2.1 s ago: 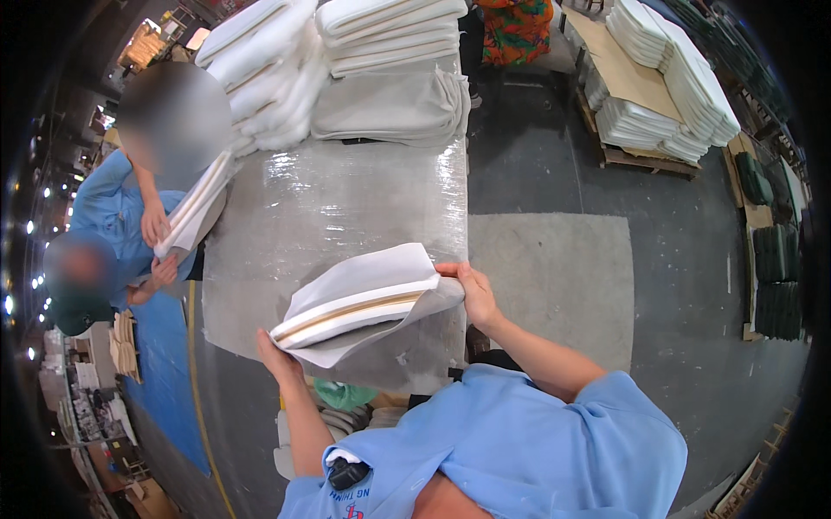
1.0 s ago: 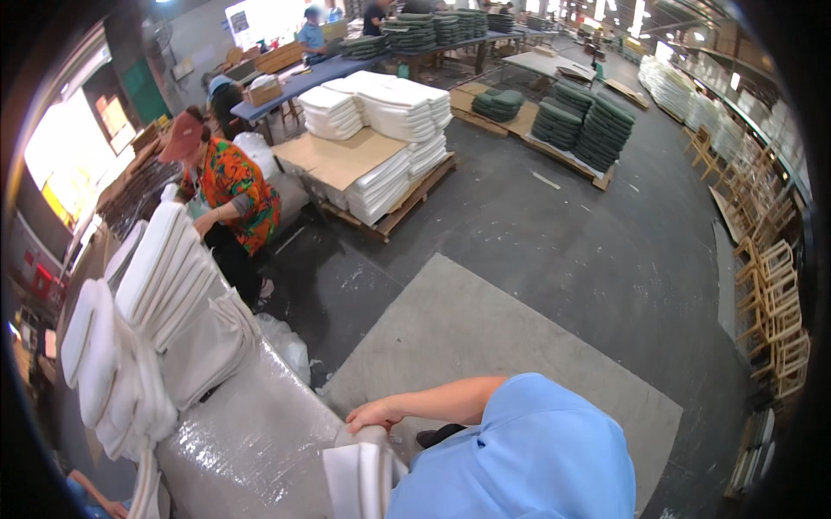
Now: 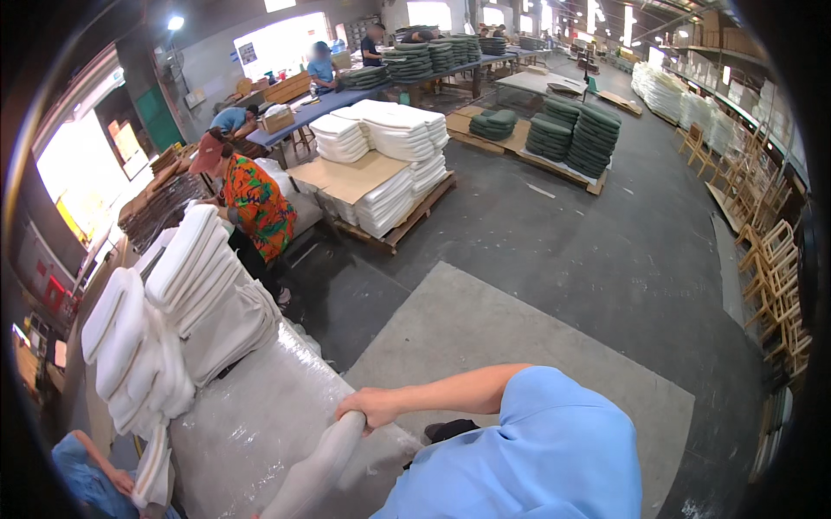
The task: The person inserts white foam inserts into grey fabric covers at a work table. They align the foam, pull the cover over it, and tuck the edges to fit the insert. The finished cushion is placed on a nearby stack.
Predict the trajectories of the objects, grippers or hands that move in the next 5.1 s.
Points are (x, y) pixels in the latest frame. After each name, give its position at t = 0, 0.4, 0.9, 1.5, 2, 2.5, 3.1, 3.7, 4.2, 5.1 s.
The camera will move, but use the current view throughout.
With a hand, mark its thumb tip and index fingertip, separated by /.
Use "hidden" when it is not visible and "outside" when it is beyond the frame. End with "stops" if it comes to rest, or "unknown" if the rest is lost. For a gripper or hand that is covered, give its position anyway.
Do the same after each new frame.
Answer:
grey fabric cushion cover with white foam insert: (316, 477) (317, 485) (316, 482) (310, 446) (361, 456) (370, 445) (368, 449) (366, 452) (366, 458) (374, 465)
left hand: outside/(253, 518) (264, 503)/(258, 502) (331, 478)/(320, 480) (287, 483)/(306, 479) (325, 443)/(332, 451) (341, 446)/(341, 451) (344, 469)/(347, 476) (332, 470)/(342, 476) (341, 486)/(355, 492) (339, 501)/(334, 508)
right hand: (368, 436)/(338, 420) (366, 469)/(335, 452) (329, 478)/(316, 465) (311, 412)/(312, 425) (331, 400)/(345, 420) (346, 395)/(345, 394) (323, 427)/(330, 425) (320, 425)/(324, 421) (323, 427)/(327, 424) (324, 422)/(313, 417)

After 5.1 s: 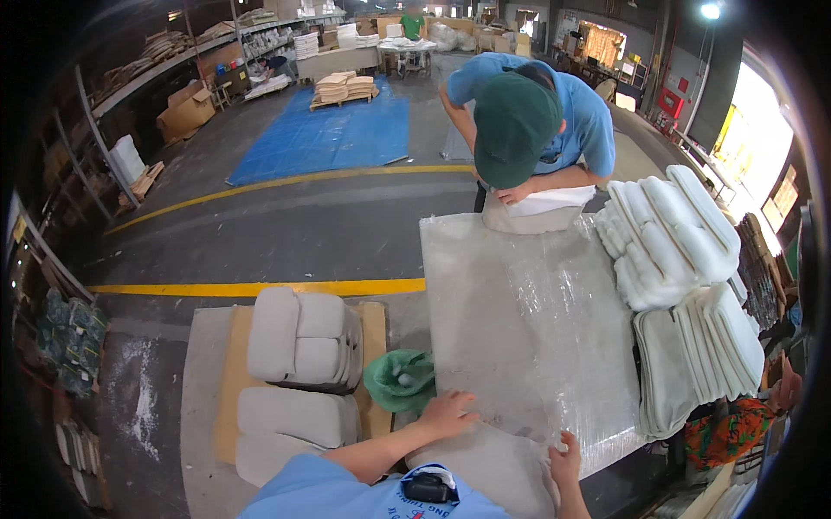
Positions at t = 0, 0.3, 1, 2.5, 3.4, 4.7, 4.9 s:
grey fabric cushion cover with white foam insert: (483, 465) (485, 462) (494, 452) (501, 458) (530, 429) (541, 434) (539, 438)
left hand: (478, 416)/(473, 401) (431, 443)/(419, 437) (438, 430)/(420, 442) (469, 406)/(449, 405) (569, 331)/(574, 341) (581, 355)/(586, 357) (572, 363)/(576, 369)
right hand: (551, 446)/(560, 436) (564, 495)/(559, 495) (551, 474)/(561, 471) (565, 479)/(564, 478) (546, 461)/(540, 450) (575, 376)/(580, 382) (566, 387)/(572, 386)

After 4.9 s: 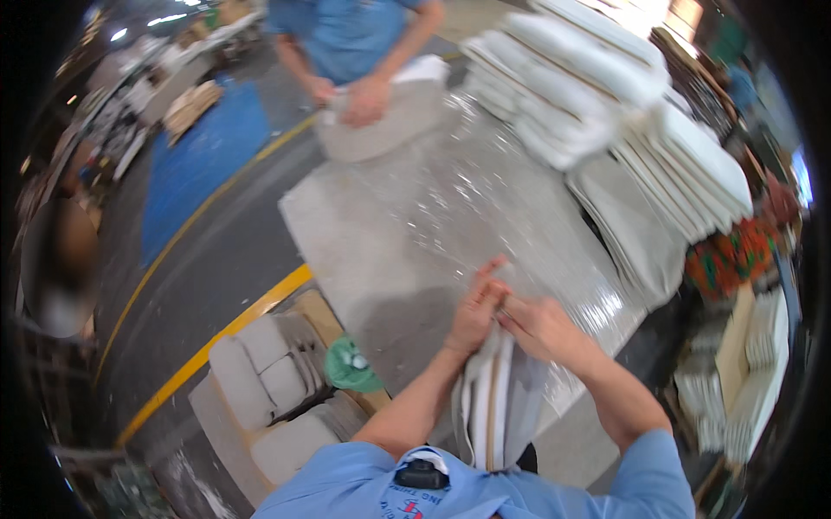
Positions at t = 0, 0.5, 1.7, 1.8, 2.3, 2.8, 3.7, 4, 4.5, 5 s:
grey fabric cushion cover with white foam insert: (497, 396) (498, 382) (453, 378) (470, 375) (498, 382) (514, 389) (506, 383) (511, 376) (500, 369) (502, 372)
left hand: (500, 287)/(509, 292) (494, 291)/(504, 297) (342, 396)/(349, 373) (384, 429)/(384, 407) (453, 478)/(445, 416) (522, 378)/(513, 324) (535, 278)/(529, 270) (529, 268)/(522, 266) (530, 257)/(524, 261) (545, 234)/(538, 242)
right hand: (504, 323)/(512, 316) (495, 264)/(479, 265) (587, 321)/(554, 316) (605, 282)/(568, 280) (568, 277)/(550, 260) (553, 303)/(559, 272) (548, 280)/(546, 269) (545, 279)/(544, 270) (542, 267)/(541, 255) (535, 268)/(529, 262)

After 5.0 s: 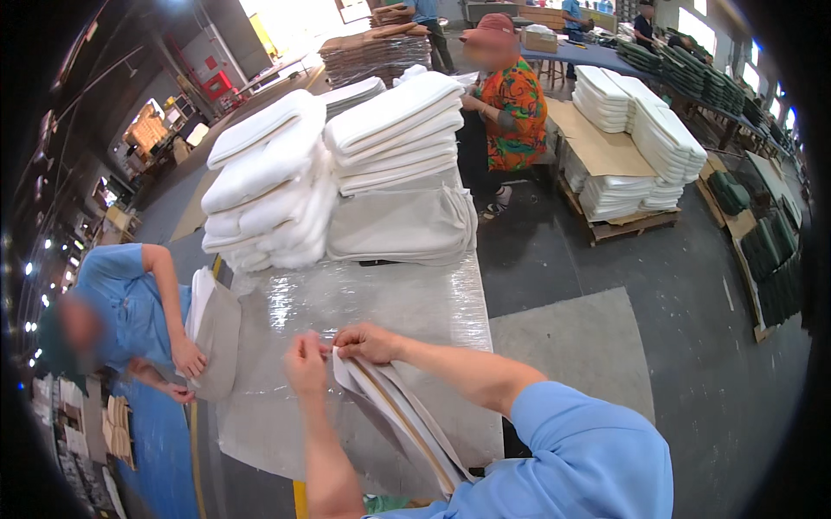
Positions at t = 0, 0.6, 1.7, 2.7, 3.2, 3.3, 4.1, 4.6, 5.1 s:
grey fabric cushion cover with white foam insert: (400, 422) (405, 426) (408, 432) (403, 430) (424, 413) (431, 408) (430, 421) stops
left hand: (314, 334)/(321, 339) (364, 301)/(380, 303) (380, 323)/(389, 319) (334, 341)/(343, 342) (413, 456)/(417, 453) (434, 482)/(440, 484) (371, 463)/(359, 461) (365, 465)/(353, 468) (368, 467)/(354, 471)
right hand: (336, 353)/(333, 352) (342, 359)/(341, 361) (348, 370)/(345, 372) (342, 368)/(345, 371) (370, 341)/(370, 346) (376, 336)/(374, 342) (495, 362)/(495, 366) (444, 358)/(448, 336) (445, 361)/(450, 338)

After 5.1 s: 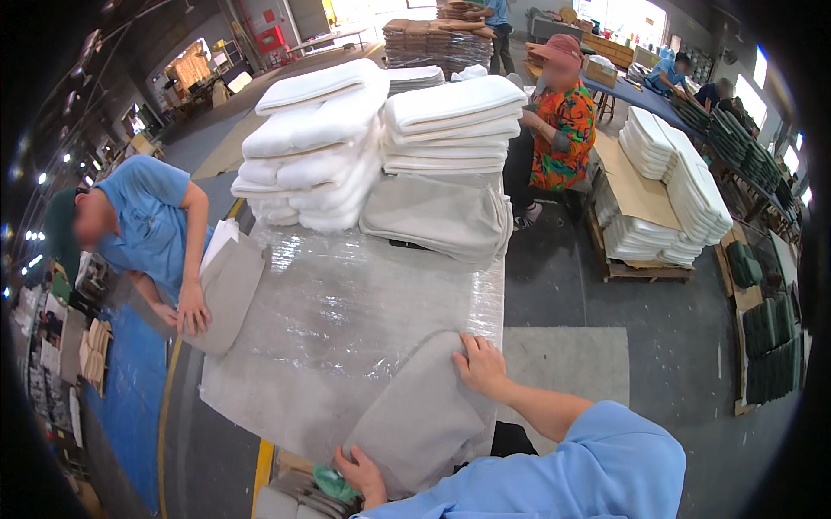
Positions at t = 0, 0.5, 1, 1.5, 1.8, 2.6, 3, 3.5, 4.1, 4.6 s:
grey fabric cushion cover with white foam insert: (421, 413) (425, 410) (397, 398) (430, 443) (442, 454) (443, 446) (443, 442) (444, 442) (440, 454) (437, 452)
left hand: (353, 446)/(336, 447) (341, 440)/(343, 437) (286, 439)/(302, 432) (334, 483)/(342, 484) (366, 482)/(370, 482) (400, 442)/(388, 441) (384, 438)/(381, 446) (385, 433)/(382, 440) (384, 479)/(393, 474) (354, 490)/(364, 479)
right hand: (456, 356)/(465, 334) (451, 338)/(464, 333) (486, 317)/(472, 330) (508, 381)/(503, 383) (481, 393)/(489, 387) (460, 385)/(463, 389) (457, 376)/(459, 381) (455, 374)/(458, 384) (475, 424)/(473, 409) (492, 465)/(456, 447)

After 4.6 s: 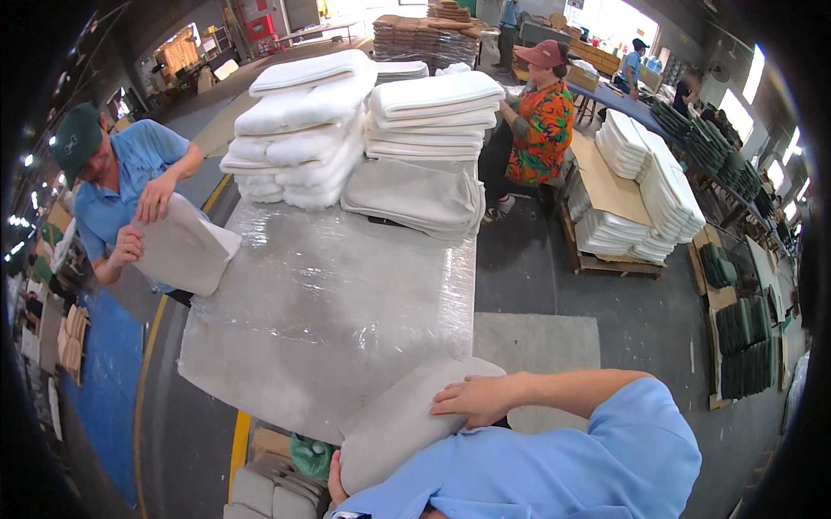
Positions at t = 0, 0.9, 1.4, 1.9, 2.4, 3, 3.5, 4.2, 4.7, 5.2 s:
grey fabric cushion cover with white foam insert: (413, 416) (421, 380) (422, 413) (429, 421) (423, 413) (425, 417) (430, 411) (425, 414) (424, 413) (423, 408)
left hand: (331, 459)/(341, 449) (365, 358)/(359, 371) (388, 388)/(384, 385) (383, 394)/(373, 403) (369, 383)/(362, 384) (413, 415)/(410, 399) (359, 454)/(361, 440) (367, 422)/(358, 413) (386, 386)/(376, 385) (379, 393)/(365, 404)
right hand: (469, 427)/(432, 408) (447, 414)/(438, 398) (460, 353)/(455, 352) (418, 364)/(422, 361) (409, 352)/(411, 346) (433, 398)/(427, 383) (476, 359)/(471, 345) (453, 354)/(460, 335) (420, 371)/(414, 361) (418, 358)/(420, 355)

